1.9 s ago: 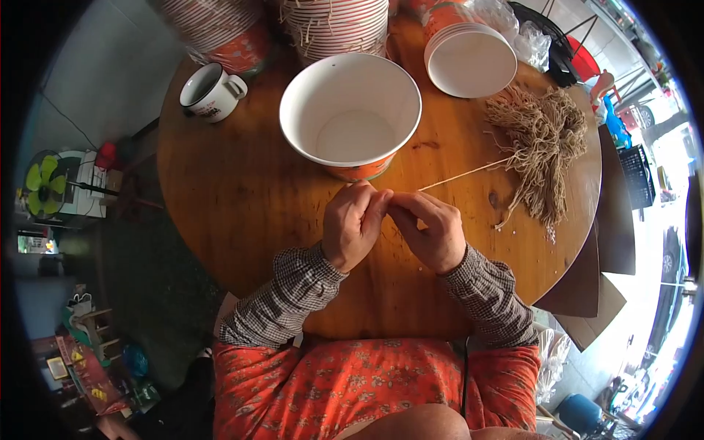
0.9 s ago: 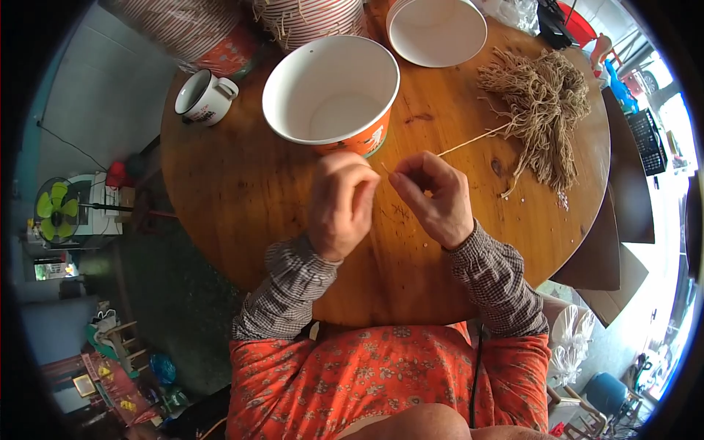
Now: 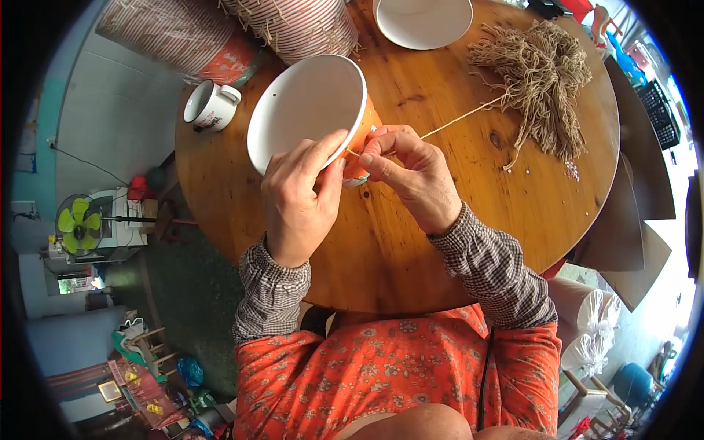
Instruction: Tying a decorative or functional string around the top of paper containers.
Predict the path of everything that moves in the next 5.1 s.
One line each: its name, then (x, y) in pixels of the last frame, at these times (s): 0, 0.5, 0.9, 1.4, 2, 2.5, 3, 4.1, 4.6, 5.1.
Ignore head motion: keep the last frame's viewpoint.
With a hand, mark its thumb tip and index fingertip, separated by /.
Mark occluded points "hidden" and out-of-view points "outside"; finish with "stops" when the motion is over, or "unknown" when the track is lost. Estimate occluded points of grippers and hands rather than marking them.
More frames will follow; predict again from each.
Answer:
orange paper bucket with white inside: (312, 117) (315, 119) (319, 122) (327, 120) (344, 114) (366, 113) (368, 105) (377, 118) stops
piece of twine: (449, 124) (449, 129) (387, 137) (409, 122) (393, 117) (438, 152) (439, 126) (425, 113) (433, 124) (425, 120)
left hand: (338, 159)/(342, 133) (352, 160)/(355, 146) (341, 130)/(339, 127) (386, 128)/(387, 110) (373, 118)/(375, 121) (420, 129)/(427, 131) (409, 87)/(422, 95) (407, 98)/(412, 108) (422, 109)/(428, 113) (420, 107)/(419, 108)
right hand: (365, 161)/(368, 158) (365, 158)/(370, 153) (385, 154)/(389, 139) (394, 134)/(395, 131) (419, 135)/(420, 107) (435, 108)/(435, 77) (459, 117)/(454, 97) (452, 129)/(453, 117) (443, 108)/(434, 104) (438, 122)/(436, 115)

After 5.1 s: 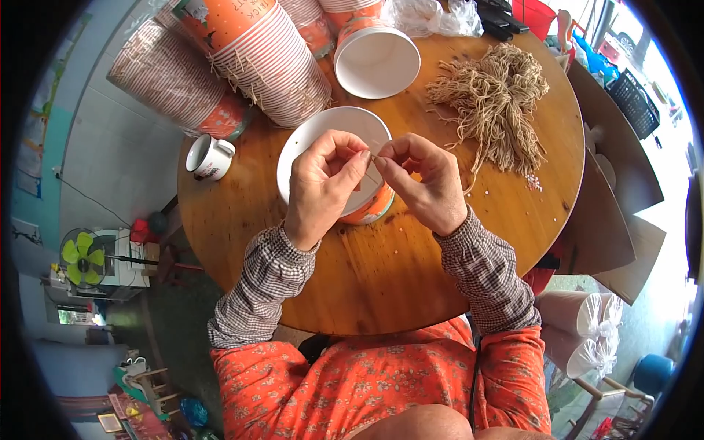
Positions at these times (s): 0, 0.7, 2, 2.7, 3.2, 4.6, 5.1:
orange paper bucket with white inside: (337, 163) (335, 163) (332, 163) (345, 167) (323, 148) stops
piece of twine: (372, 163) (371, 161) (396, 175) (398, 214) (300, 194) (343, 203) (359, 216)
left hand: (366, 153)/(365, 154) (357, 153)/(369, 157) (385, 168)/(382, 164) (369, 217)/(373, 210) (288, 210)/(298, 198) (351, 223)/(357, 228) (349, 222)/(342, 221)
right hand: (381, 163)/(382, 158) (379, 167)/(380, 155) (396, 149)/(397, 137) (497, 116)/(488, 99) (420, 195)/(398, 186) (388, 228)/(389, 232) (369, 226)/(371, 221)

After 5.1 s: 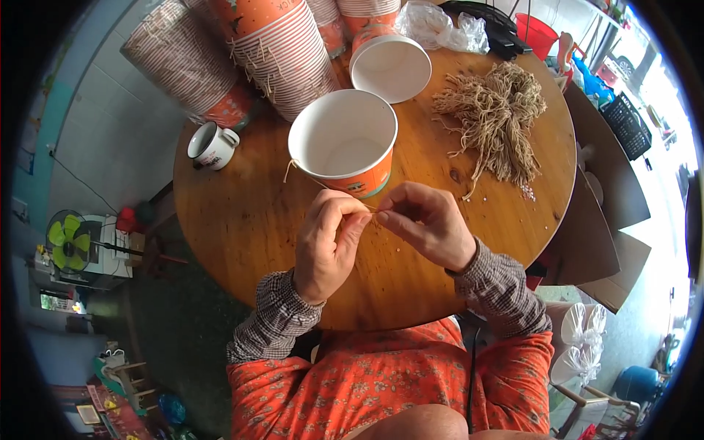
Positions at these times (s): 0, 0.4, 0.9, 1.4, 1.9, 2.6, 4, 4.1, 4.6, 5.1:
orange paper bucket with white inside: (344, 141) (343, 134) (329, 155) (324, 162) (324, 164) (321, 170) (339, 177) (336, 174) (349, 179) (350, 182)
piece of twine: (371, 209) (368, 69) (375, 130) (359, 127) (359, 129) (362, 137) (374, 162) (385, 171) (395, 173) (396, 180)
left hand: (366, 212)/(359, 211) (408, 184)/(410, 150) (342, 207)/(336, 173) (346, 198)/(356, 174) (345, 203)/(356, 178) (354, 187)/(355, 184) (353, 167)/(357, 170) (363, 169)/(366, 171) (395, 191)/(400, 193) (395, 192)/(400, 194)
right hand: (383, 218)/(385, 214) (433, 0)/(426, 5) (427, 150)/(425, 146) (376, 191)/(375, 190) (376, 186)/(372, 183) (367, 199)/(373, 194) (400, 203)/(407, 178) (416, 203)/(412, 180) (422, 162)/(423, 146) (412, 180)/(405, 168)

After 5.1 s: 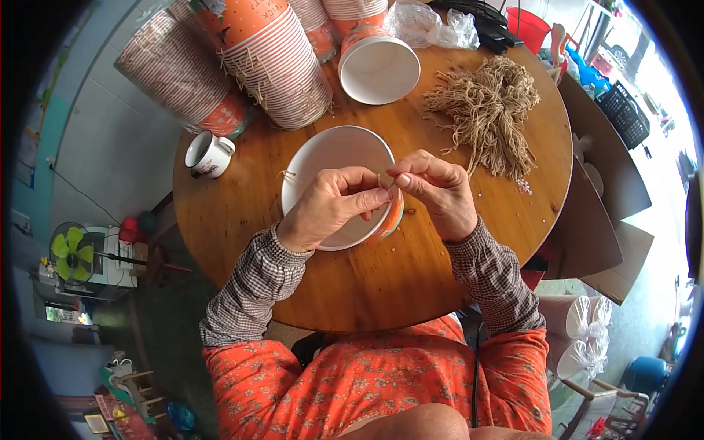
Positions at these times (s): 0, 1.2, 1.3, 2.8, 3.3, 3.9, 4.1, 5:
orange paper bucket with white inside: (341, 186) (355, 185) (354, 185) (325, 190) (319, 191) (318, 188) (308, 195) (317, 199)
piece of twine: (386, 181) (394, 193) (393, 194) (319, 189) (315, 188) (322, 184) (310, 191) (329, 214)
left hand: (384, 193)/(390, 195) (383, 207)/(383, 206) (379, 203)/(380, 205) (317, 222)/(328, 221) (314, 214)/(320, 224) (320, 218)/(322, 216) (306, 208)/(320, 213) (308, 231)/(310, 227)
right hand: (400, 180)/(393, 170) (414, 175)/(417, 172) (415, 176)/(418, 172) (338, 225)/(332, 215) (341, 229)/(330, 216) (333, 214)/(336, 208) (331, 214)/(330, 202) (335, 201)/(337, 191)

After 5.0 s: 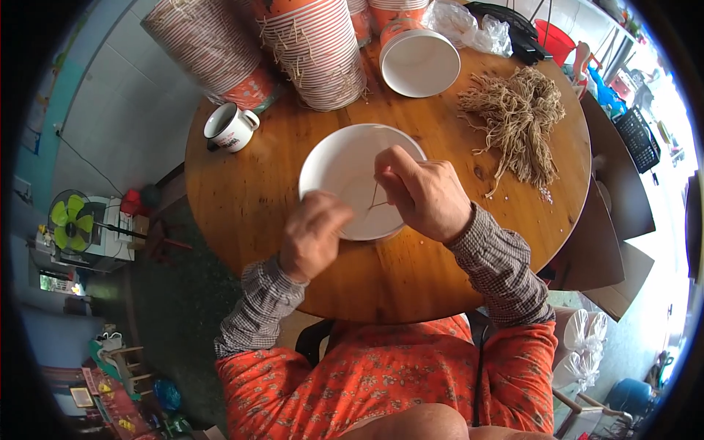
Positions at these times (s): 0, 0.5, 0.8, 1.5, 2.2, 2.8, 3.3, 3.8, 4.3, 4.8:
orange paper bucket with white inside: (363, 181) (367, 181) (367, 182) (393, 176) (394, 141) (426, 74) outside outside outside outside
piece of twine: (374, 198) (371, 199) (372, 203) (406, 187) (397, 185) hidden hidden hidden hidden hidden
left hand: (344, 214)/(349, 210) (363, 203)/(362, 193) (364, 210)/(361, 206) (357, 223)/(351, 221) (352, 179)/(350, 170) (332, 57)/(335, 58) outside outside (379, 89)/(367, 71) (393, 89)/(381, 71)
right hand: (382, 186)/(386, 176) (381, 186)/(384, 176) (387, 199)/(384, 179) (454, 159)/(457, 153) (442, 200)/(440, 184) (476, 156)/(474, 137) (467, 167)/(465, 154) (460, 157)/(460, 148) (441, 55)/(448, 52) (456, 78)/(456, 48)

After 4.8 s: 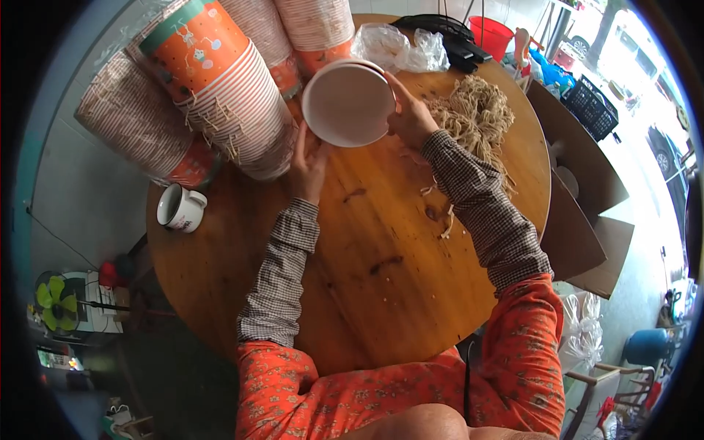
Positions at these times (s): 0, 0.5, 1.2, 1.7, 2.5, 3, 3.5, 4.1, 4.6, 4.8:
orange paper bucket with white inside: (348, 106) (326, 143) (304, 211) (304, 211) (304, 211) (304, 211) (304, 211) (304, 211) (315, 235) (326, 243)
piece of twine: hidden hidden hidden (416, 206) (423, 214) (428, 214) (414, 232) (399, 192) (414, 221) (413, 229)
left hand: (326, 143)/(311, 124) (273, 139)/(270, 141) (248, 247)/(235, 226) (312, 258)/(341, 252) (321, 280)/(318, 278) (348, 267)/(345, 264) (339, 274)/(335, 277) (275, 253)/(238, 231) (295, 250)/(288, 241) (294, 260)/(294, 240)
right hand: (389, 116)/(384, 82) (414, 125)/(411, 117) (421, 180)/(424, 179) (354, 241)/(353, 243) (370, 253)/(364, 256) (380, 235)/(375, 241) (352, 279)/(348, 268) (384, 214)/(384, 211) (360, 253)/(363, 250) (352, 263)/(356, 259)

